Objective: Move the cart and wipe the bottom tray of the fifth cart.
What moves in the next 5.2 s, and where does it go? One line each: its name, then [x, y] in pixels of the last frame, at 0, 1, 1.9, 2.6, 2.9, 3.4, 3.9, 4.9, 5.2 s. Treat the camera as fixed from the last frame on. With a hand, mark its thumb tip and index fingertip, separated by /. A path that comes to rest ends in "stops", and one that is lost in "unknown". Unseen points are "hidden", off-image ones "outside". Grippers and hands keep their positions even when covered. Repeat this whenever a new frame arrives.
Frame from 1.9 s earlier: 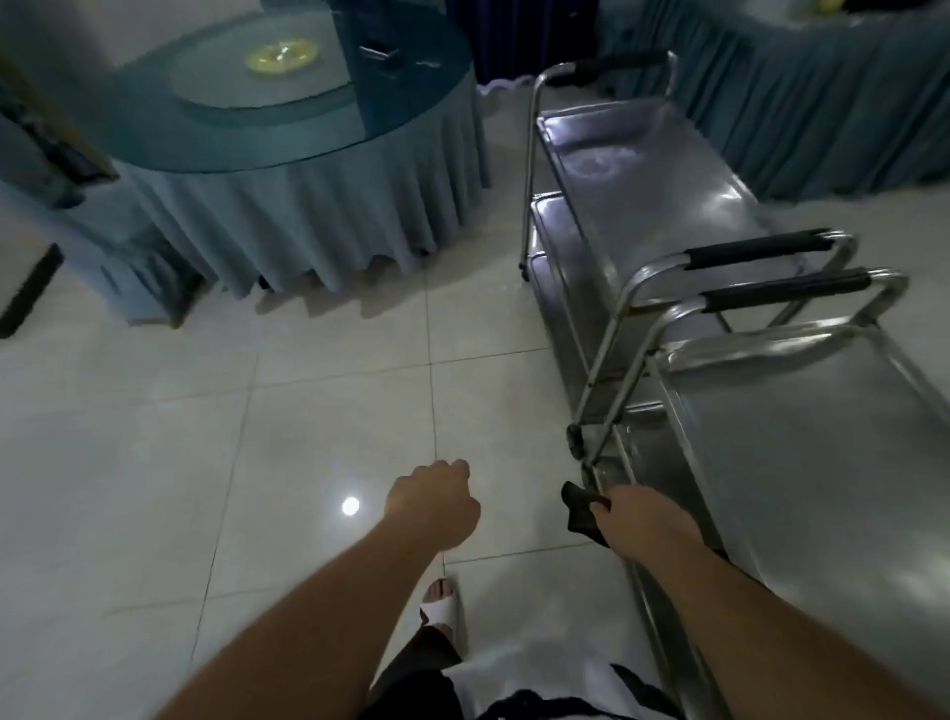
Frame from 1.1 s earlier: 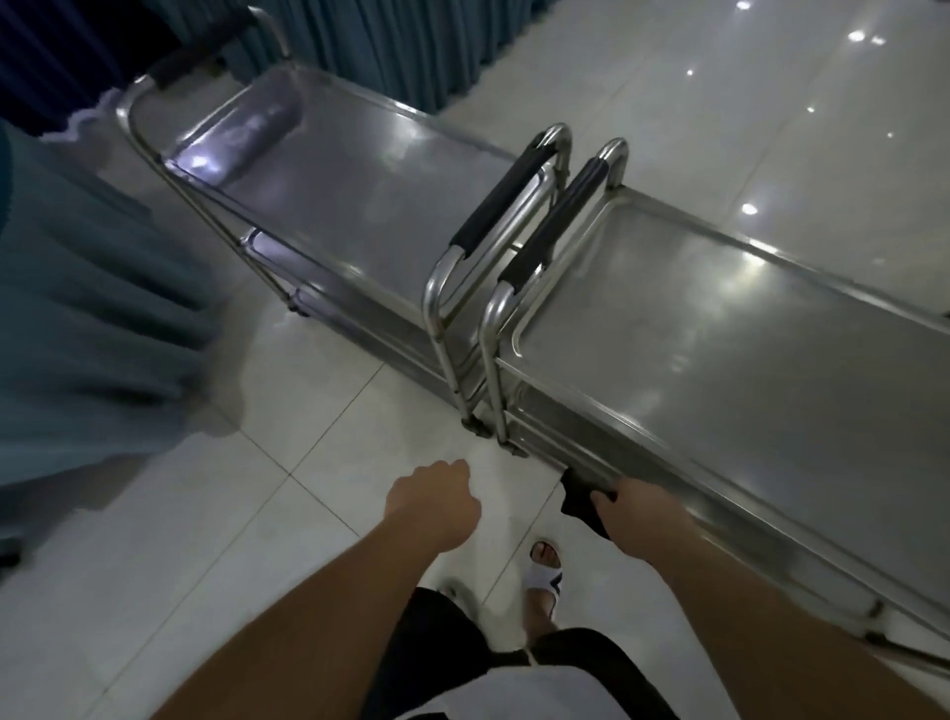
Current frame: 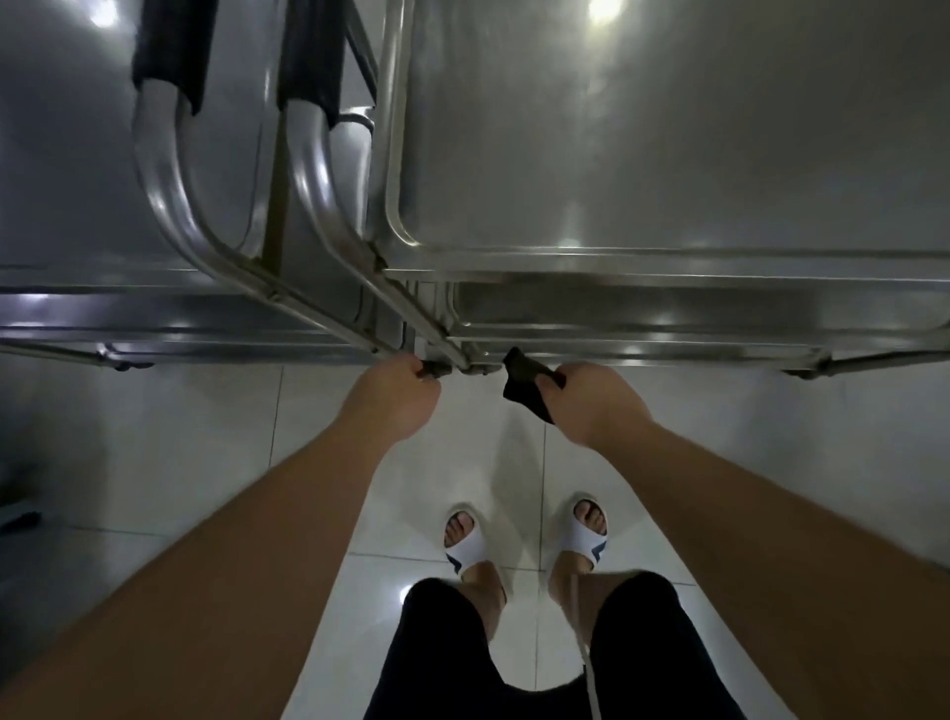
dark cleaning cloth: [528, 386] [507, 301] [540, 256] [485, 269] [569, 222] [461, 220] [513, 302] [762, 279] [652, 282]
left hand: [429, 377]/[419, 365] [433, 303]/[438, 308] [435, 298]/[442, 317] [436, 301]/[442, 316] [433, 301]/[439, 314] [435, 297]/[437, 315] [435, 301]/[446, 317] [612, 284]/[600, 265] [601, 291]/[592, 257]
right hand: [544, 373]/[558, 403] [498, 312]/[494, 282] [529, 263]/[528, 236] [474, 283]/[460, 256] [550, 224]/[550, 204] [437, 237]/[423, 216] [501, 314]/[487, 289] [745, 278]/[754, 251] [631, 291]/[626, 262]

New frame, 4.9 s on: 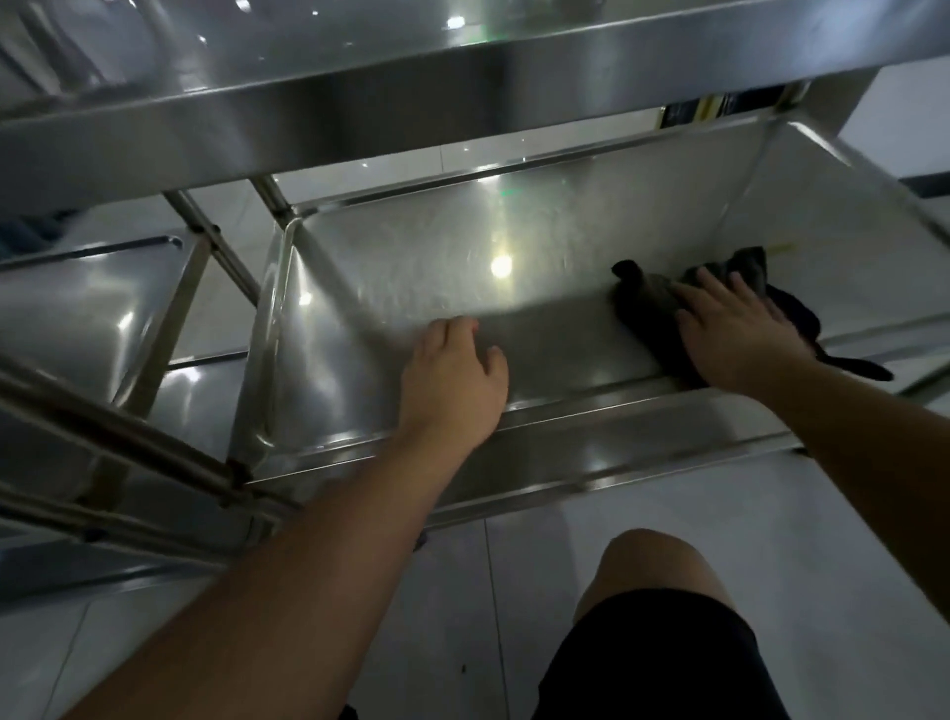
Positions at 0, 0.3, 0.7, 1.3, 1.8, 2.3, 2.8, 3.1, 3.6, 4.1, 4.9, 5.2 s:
dark cleaning cloth: [705, 312] [551, 339] [791, 300] [638, 335] [916, 285] [922, 270] [665, 286] [832, 250] [542, 277] [767, 278] [532, 233] [456, 293]
left hand: [488, 348]/[470, 329] [479, 366]/[459, 324] [489, 366]/[464, 328] [550, 349]/[525, 313] [565, 364]/[531, 319] [561, 368]/[533, 324] [566, 371]/[534, 328] [576, 366]/[539, 326] [582, 365]/[546, 330] [530, 362]/[504, 309] [435, 364]/[405, 331] [439, 365]/[409, 335]
right hand: [680, 312]/[678, 283] [521, 354]/[509, 322] [766, 296]/[757, 267] [613, 354]/[599, 317] [882, 280]/[887, 259] [890, 255]/[899, 234] [637, 301]/[628, 267] [807, 243]/[809, 226] [522, 298]/[506, 273] [728, 276]/[740, 251] [504, 245]/[506, 219] [439, 316]/[427, 287]

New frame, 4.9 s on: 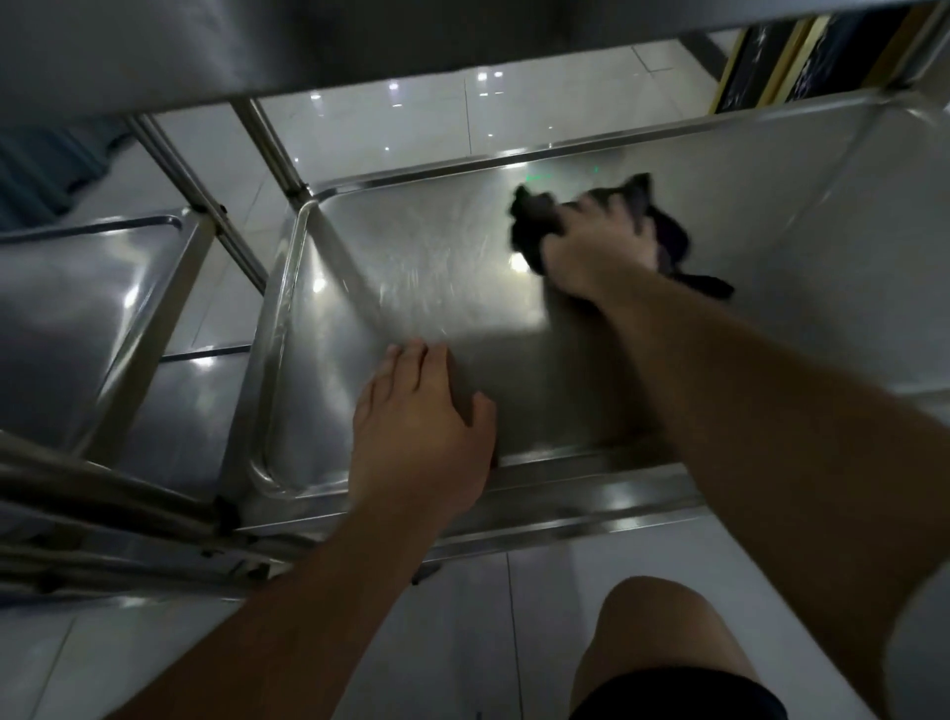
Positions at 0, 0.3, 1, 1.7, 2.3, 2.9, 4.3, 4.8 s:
dark cleaning cloth: [594, 230] [503, 300] [575, 379] [567, 390] [536, 446] [523, 624] [593, 479] [379, 471]
left hand: [477, 390]/[439, 345] [481, 392]/[444, 350] [472, 393]/[429, 341] [474, 393]/[435, 347] [452, 406]/[439, 378] [447, 638]/[438, 534] [337, 536]/[333, 553] [336, 536]/[332, 556]
right hand: [560, 244]/[561, 212] [481, 329]/[466, 292] [528, 389]/[539, 337] [525, 411]/[532, 358] [519, 477]/[529, 458] [537, 646]/[533, 624] [577, 489]/[583, 453] [357, 498]/[350, 459]

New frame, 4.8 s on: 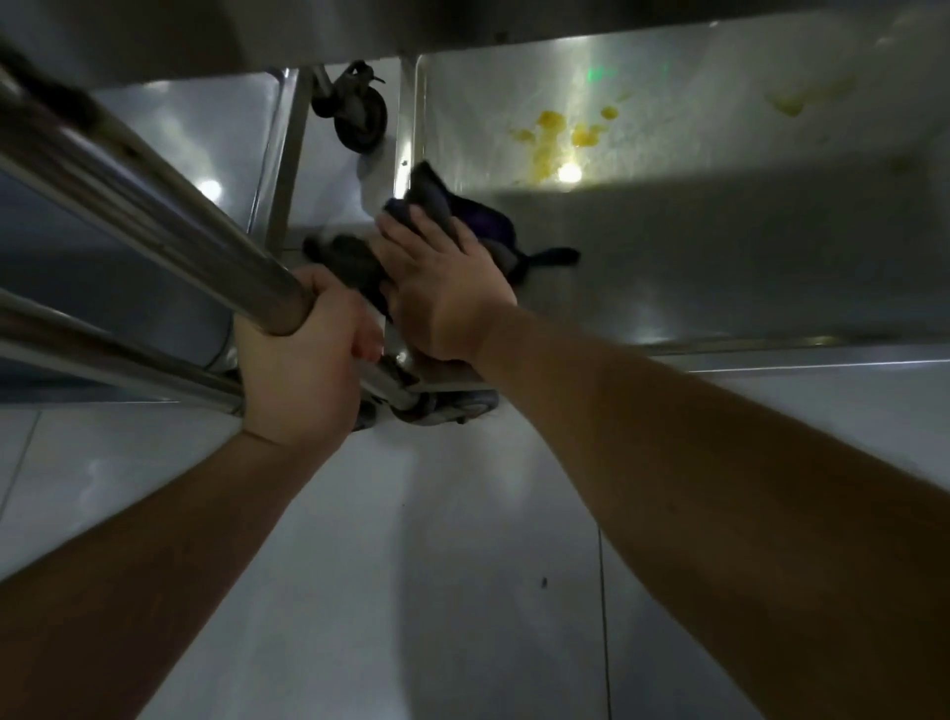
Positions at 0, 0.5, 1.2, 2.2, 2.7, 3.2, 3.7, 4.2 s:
dark cleaning cloth: [423, 245] [792, 173] [455, 287] [748, 279] [649, 299] outside outside outside
left hand: [357, 300]/[351, 326] [353, 308]/[344, 334] [355, 301]/[348, 316] [412, 389]/[390, 379] [557, 368]/[548, 366] [689, 336]/[679, 296] [793, 273]/[748, 239] [786, 297]/[741, 246]
right hand: [389, 280]/[377, 224] [739, 194]/[798, 144] [431, 342]/[396, 303] [723, 303]/[694, 256] [624, 331]/[592, 288] outside outside outside

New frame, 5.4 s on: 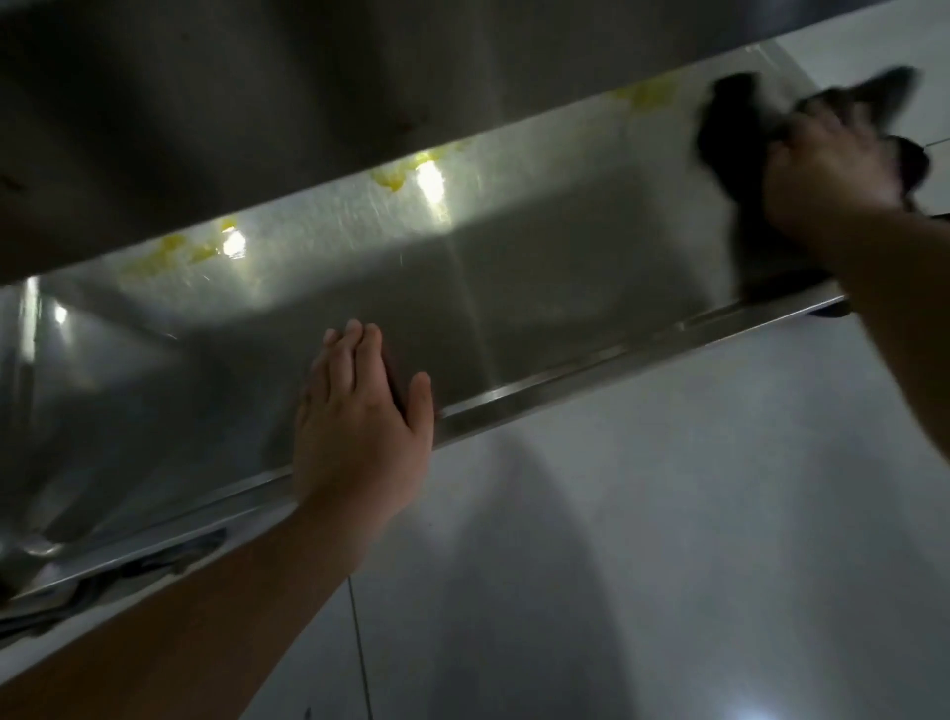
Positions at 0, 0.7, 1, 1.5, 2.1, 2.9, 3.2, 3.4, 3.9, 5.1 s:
dark cleaning cloth: [802, 148] [401, 246] [499, 230] [83, 352] [44, 367] [425, 326] [344, 402] [564, 324] [479, 382] hidden
left hand: [416, 372]/[366, 329] [274, 439]/[254, 407] [133, 489]/[91, 447] [130, 487]/[77, 437] [162, 496]/[79, 441] [129, 491]/[86, 442] stops
right hand: [767, 151]/[774, 136] [384, 264]/[375, 227] [448, 241]/[481, 194] [66, 383]/[52, 347] [10, 414]/outside [389, 361]/[397, 309] [321, 461]/[322, 408] [544, 354]/[551, 313] [462, 429]/[484, 396] unknown

